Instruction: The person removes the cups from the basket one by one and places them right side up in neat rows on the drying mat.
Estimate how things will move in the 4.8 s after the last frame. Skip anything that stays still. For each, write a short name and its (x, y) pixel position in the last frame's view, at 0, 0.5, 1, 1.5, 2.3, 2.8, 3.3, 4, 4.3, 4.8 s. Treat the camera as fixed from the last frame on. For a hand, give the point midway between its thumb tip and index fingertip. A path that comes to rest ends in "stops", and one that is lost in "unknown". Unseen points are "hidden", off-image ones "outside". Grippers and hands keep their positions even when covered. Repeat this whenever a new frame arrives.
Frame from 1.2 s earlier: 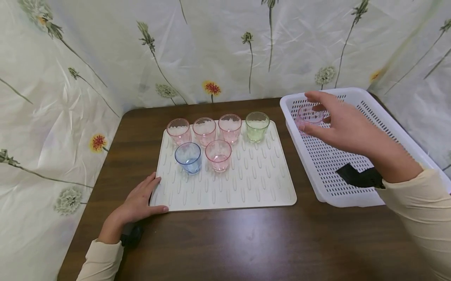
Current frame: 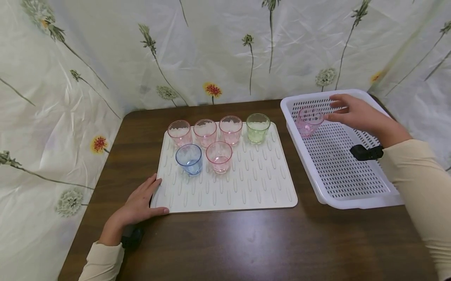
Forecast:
pink translucent cup: (309, 123) (309, 123) (309, 123) (309, 123) (309, 123) (306, 122) (310, 115) (317, 108) (317, 105) (300, 106)
right hand: (331, 107) (331, 110) (324, 114) (318, 116) (312, 118) (310, 118) (317, 111) (327, 102) (325, 99) (308, 102)

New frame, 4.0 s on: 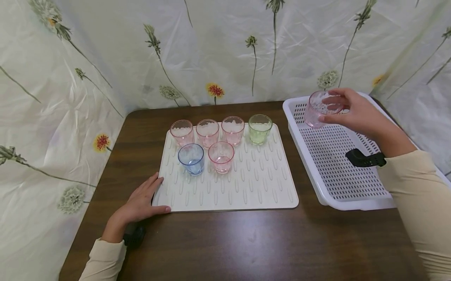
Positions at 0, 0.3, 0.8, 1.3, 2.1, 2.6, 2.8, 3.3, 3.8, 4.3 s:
pink translucent cup: (319, 109) (319, 107) (303, 107) (279, 119) (250, 149) (249, 154) stops
right hand: (329, 103) (328, 101) (311, 104) (285, 117) (258, 144) (257, 150) (257, 150) (256, 151) (257, 151) (264, 146)

